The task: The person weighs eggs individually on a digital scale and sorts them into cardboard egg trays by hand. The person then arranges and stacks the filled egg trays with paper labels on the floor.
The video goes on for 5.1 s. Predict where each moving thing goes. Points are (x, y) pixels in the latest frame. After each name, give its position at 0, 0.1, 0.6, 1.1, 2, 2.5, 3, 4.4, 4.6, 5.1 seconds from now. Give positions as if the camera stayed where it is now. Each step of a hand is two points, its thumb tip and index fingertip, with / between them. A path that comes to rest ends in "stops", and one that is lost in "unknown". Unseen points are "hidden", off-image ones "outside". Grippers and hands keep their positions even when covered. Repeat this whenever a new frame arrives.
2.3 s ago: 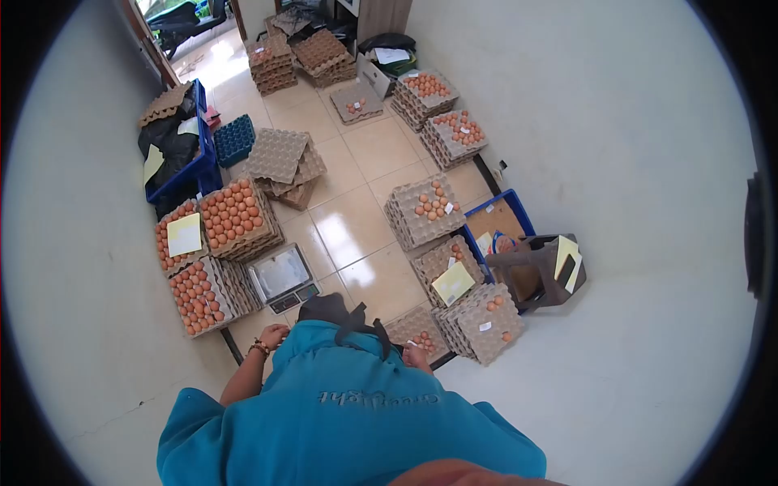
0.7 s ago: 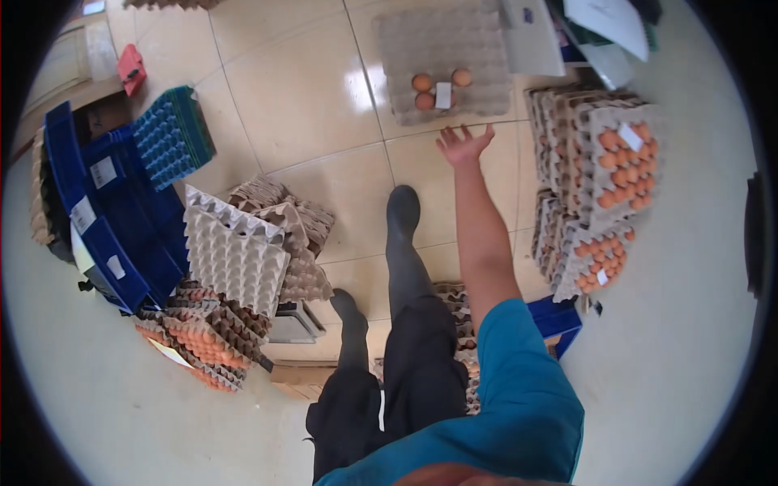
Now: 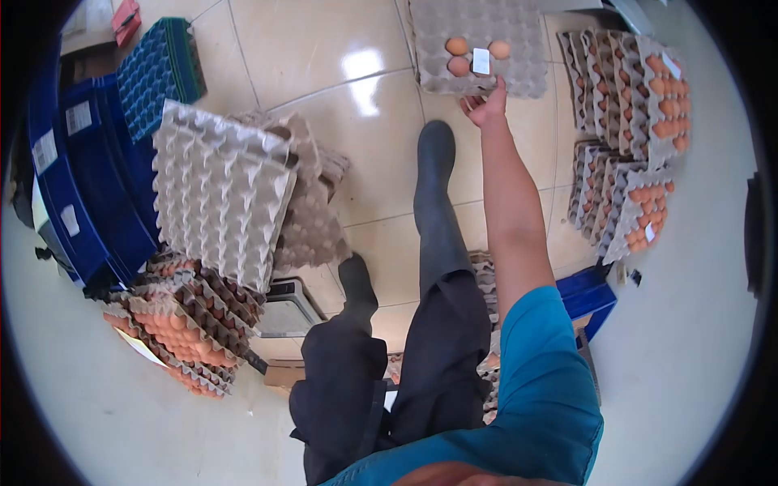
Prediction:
grey cardboard egg tray: (479, 43) (472, 65) (435, 197) (384, 262) (367, 315) (356, 312) (362, 320) (367, 330) stops
small white paper label: (481, 61) (476, 86) (428, 228) (380, 291) (366, 337) (352, 334) (363, 343) (358, 367) (356, 363) (300, 417)
orange-brown egg: (457, 46) (452, 70) (412, 211) (366, 276) (356, 322) (348, 315) (358, 325) (355, 348) stops
pinkish-brown egg: (458, 66) (454, 90) (412, 224) (368, 284) (361, 328) (349, 320) (362, 331) (359, 351) stops
light brown egg: (500, 49) (495, 74) (450, 213) (399, 271) (384, 319) (373, 318) (383, 322) (378, 343) stops
left hand: (319, 415)/(326, 415) (317, 417)/(324, 416) (334, 455)/(338, 453) (345, 482)/(347, 480) (328, 476)/(330, 480) (292, 402)/(293, 395) (294, 385)/(295, 378) (294, 407)/(292, 400) (293, 406)/(290, 398) (297, 414)/(287, 411)
right hand: (499, 74)/(483, 84) (492, 97)/(477, 104) (445, 220)/(433, 218) (398, 279)/(393, 271) (385, 326)/(383, 320) (372, 321)/(365, 314) (382, 331)/(379, 323) (368, 351)/(372, 349) (367, 348)/(371, 345) (308, 418)/(303, 411)

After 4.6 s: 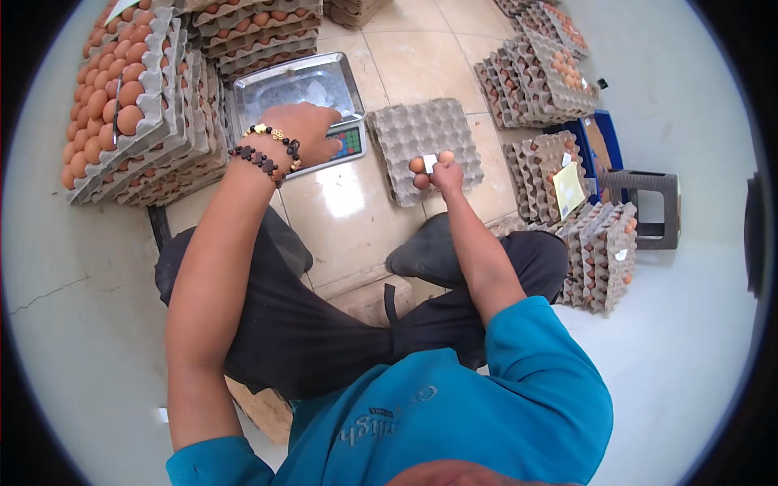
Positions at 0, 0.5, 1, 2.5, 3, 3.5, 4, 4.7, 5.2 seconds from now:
small white paper label: (430, 163) (370, 112) hidden hidden hidden (262, 27) (253, 21) (253, 20) (271, 22)
pinkish-brown egg: (422, 181) (422, 181) (422, 181) (429, 139) (400, 167) (393, 143) (386, 121) stops
pinkish-brown egg: hidden (440, 177) (440, 177) (451, 153) (422, 169) (357, 130) (265, 86) hidden hidden
left hand: (334, 143)/(334, 115) (365, 102)/(355, 47) (345, 114)/(349, 77) (331, 118)/(330, 90) (320, 92)/(312, 67) (285, 24)/(264, 6) (274, 11)/(255, 5) (273, 10)/outside (296, 14)/(276, 4)
right hand: (434, 165)/(436, 169) (407, 81)/(382, 98) (447, 172)/(449, 176) (455, 142)/(432, 127) (405, 158)/(396, 161) (293, 105)/(297, 93) (339, 82)/(357, 75) (301, 94)/(321, 79) (261, 106)/(267, 95)

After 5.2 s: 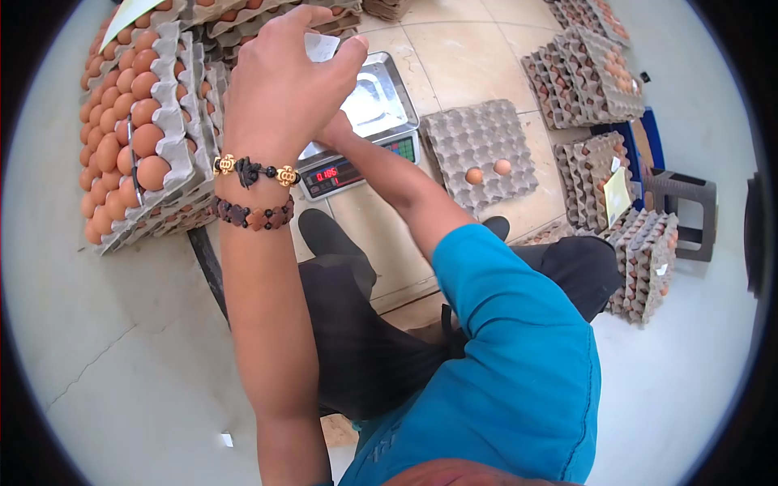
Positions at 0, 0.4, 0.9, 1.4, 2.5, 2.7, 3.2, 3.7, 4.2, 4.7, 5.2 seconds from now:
grey cardboard egg tray: (479, 154) (479, 154) (479, 154) (479, 154) (479, 154) (481, 156) (523, 144) (564, 143) (532, 165) (510, 196) (510, 187)
small white paper label: (321, 47) (368, 35) (392, 34) (396, 41) (405, 56) (411, 60) (396, 58) (372, 64) (392, 78) (431, 97) (440, 94)
orange-brown egg: (474, 176) (474, 176) (474, 176) (474, 176) (474, 176) (476, 177) (520, 163) (562, 162) (529, 188) (506, 216) (500, 206)
pinkish-brown egg: (441, 129) (441, 129) (441, 129) (441, 129) (441, 129) (442, 128) (485, 101) (531, 93) (498, 125) (477, 170) (477, 159)
pinkish-brown egg: hidden hidden (466, 134) (467, 128) (459, 124) (458, 123) (503, 100) (549, 93) (514, 124) (491, 166) (491, 158)
light brown egg: (502, 166) (502, 166) (502, 166) (502, 166) (502, 166) (505, 167) (549, 156) (592, 159) (557, 179) (531, 207) (528, 205)
left hand: (359, 39)/(322, 19) (399, 32)/(359, 5) (426, 39)/(390, 10) (431, 43)/(395, 14) (442, 60)/(406, 31) (443, 65)/(409, 35) (429, 65)/(398, 35) (409, 68)/(375, 37) (428, 83)/(393, 47) (462, 102)/(432, 66) (470, 103)/(443, 65)
right hand: (303, 119)/(308, 106) (441, 113)/(445, 124) (459, 115)/(459, 119) (458, 115)/(460, 112) (459, 172)/(478, 145) (458, 168)/(477, 147) (499, 147)/(522, 124) (538, 140)/(566, 120) (507, 172)/(529, 149) (491, 202)/(507, 187) (499, 207)/(512, 207)

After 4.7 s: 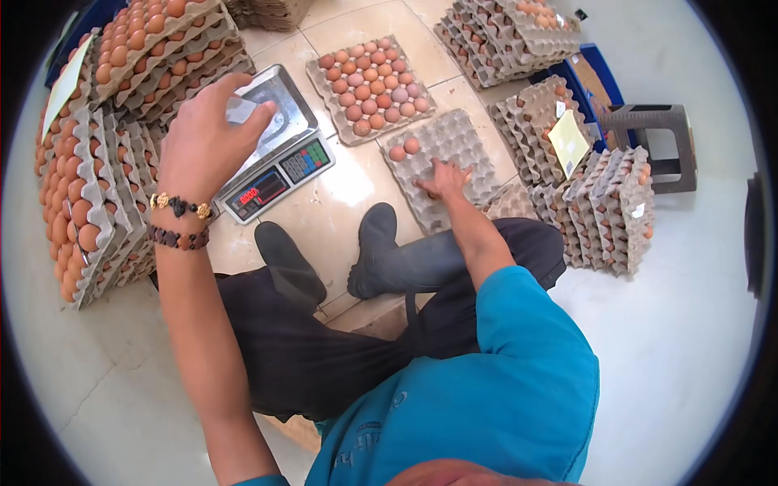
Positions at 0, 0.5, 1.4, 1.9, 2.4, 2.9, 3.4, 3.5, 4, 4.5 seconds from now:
small white paper label: (241, 111) (251, 103) (154, 131) hidden hidden hidden (211, 162) (211, 162) (201, 202) (196, 245)
orange-brown egg: (435, 193) (429, 184) (252, 129) (245, 148) (245, 148) (355, 188) (501, 256) (499, 255) (499, 261) hidden
left hand: (266, 103)/(241, 80) (278, 99)/(254, 73) (173, 125)/(150, 110) (177, 210)/(164, 191) (194, 185)/(179, 167) (210, 182)/(204, 163) (213, 154)/(213, 137) (211, 154)/(211, 138) (198, 200)/(198, 180) (198, 252)/(196, 222)
right hand: (418, 181)/(435, 161) (432, 185)/(447, 181) (262, 126)/(257, 113) (302, 81)/(312, 74) (275, 138)/(272, 116) (347, 185)/(347, 184) (493, 253)/(503, 250) (490, 255)/(500, 251) (464, 205)/(472, 201) (469, 173)/(459, 167)

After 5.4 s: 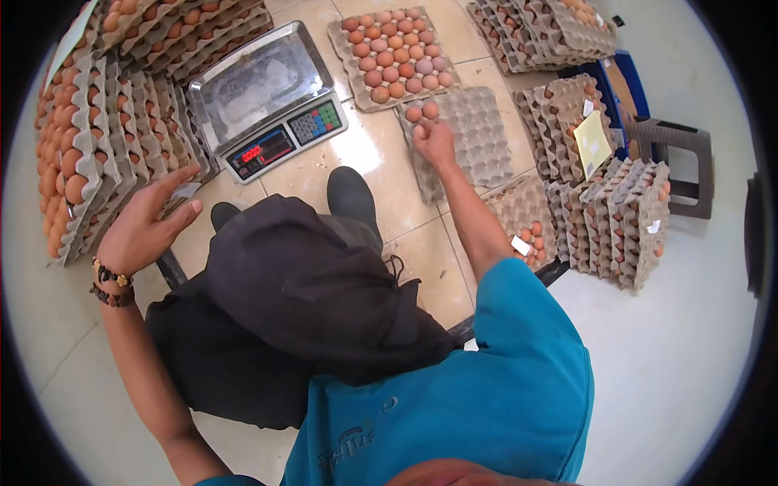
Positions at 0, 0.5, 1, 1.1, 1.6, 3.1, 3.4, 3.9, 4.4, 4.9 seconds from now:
small white paper label: (185, 192) hidden hidden hidden hidden hidden hidden hidden hidden (185, 176)
light brown egg: (421, 131) (412, 145) stops
brown egg: (381, 95) (381, 95) (378, 95) (379, 90) hidden (257, 97) (267, 104) (435, 143) (424, 138) (424, 138)
brown egg: (396, 90) (396, 90) (397, 89) (397, 89) (398, 88) (298, 73) (295, 74) (295, 74) (292, 82) (412, 170)
left hand: (195, 205)/(195, 169) (198, 206)/(201, 163) (197, 207)/(198, 163) (196, 208)/(198, 165) (190, 208)/(189, 167) (175, 209)/(170, 172) (177, 211)/(174, 170) (188, 202)/(185, 164) (180, 201)/(178, 167) (191, 204)/(192, 161)
right hand: (418, 130)/(426, 120) (412, 140)/(442, 120) (374, 91)/(386, 93) (383, 87)/(387, 91) (390, 87)/(402, 87) (266, 99)/(259, 82) (263, 108)/(266, 97) (432, 140)/(440, 136) (295, 79)/(298, 68) (403, 168)/(416, 158)

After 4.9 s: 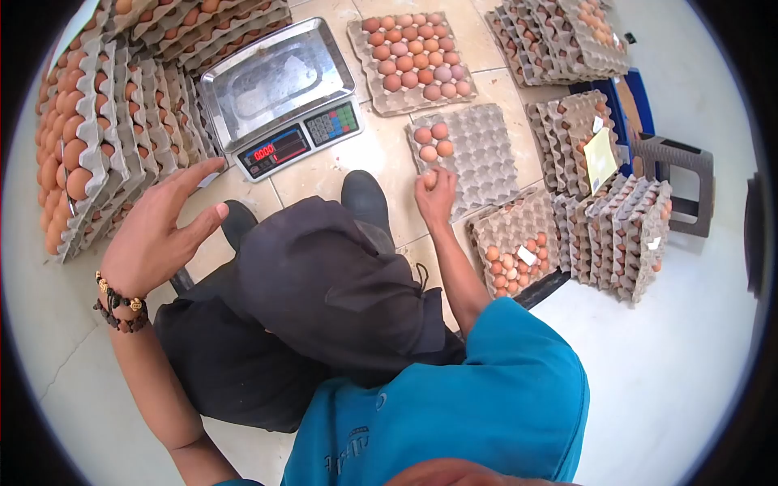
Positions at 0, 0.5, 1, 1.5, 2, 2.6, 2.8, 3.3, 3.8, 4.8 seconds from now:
small white paper label: (209, 179) hidden hidden hidden hidden hidden hidden hidden (187, 182) (219, 190)
reddish-brown egg: (432, 92) (432, 92) (415, 80) (390, 77) (282, 97) (285, 75) (286, 79) (389, 150) (450, 119) (449, 165)
brown egg: hidden hidden hidden hidden hidden (304, 59) (314, 61) (309, 60) (309, 60) (507, 255)
left hand: (216, 210)/(216, 162) (219, 203)/(215, 162) (225, 198)/(222, 157) (212, 205)/(208, 162) (203, 208)/(198, 164) (200, 208)/(196, 164) (201, 207)/(194, 163) (207, 214)/(206, 165) (205, 200)/(200, 162) (211, 204)/(218, 165)
right hand: (420, 175)/(433, 166) (426, 98)/(439, 96) (410, 79)/(411, 82) (385, 71)/(390, 79) (277, 95)/(299, 95) (315, 69)/(308, 57) (290, 77)/(274, 64) (388, 139)/(386, 136) (433, 117)/(442, 114) (505, 251)/(514, 247)

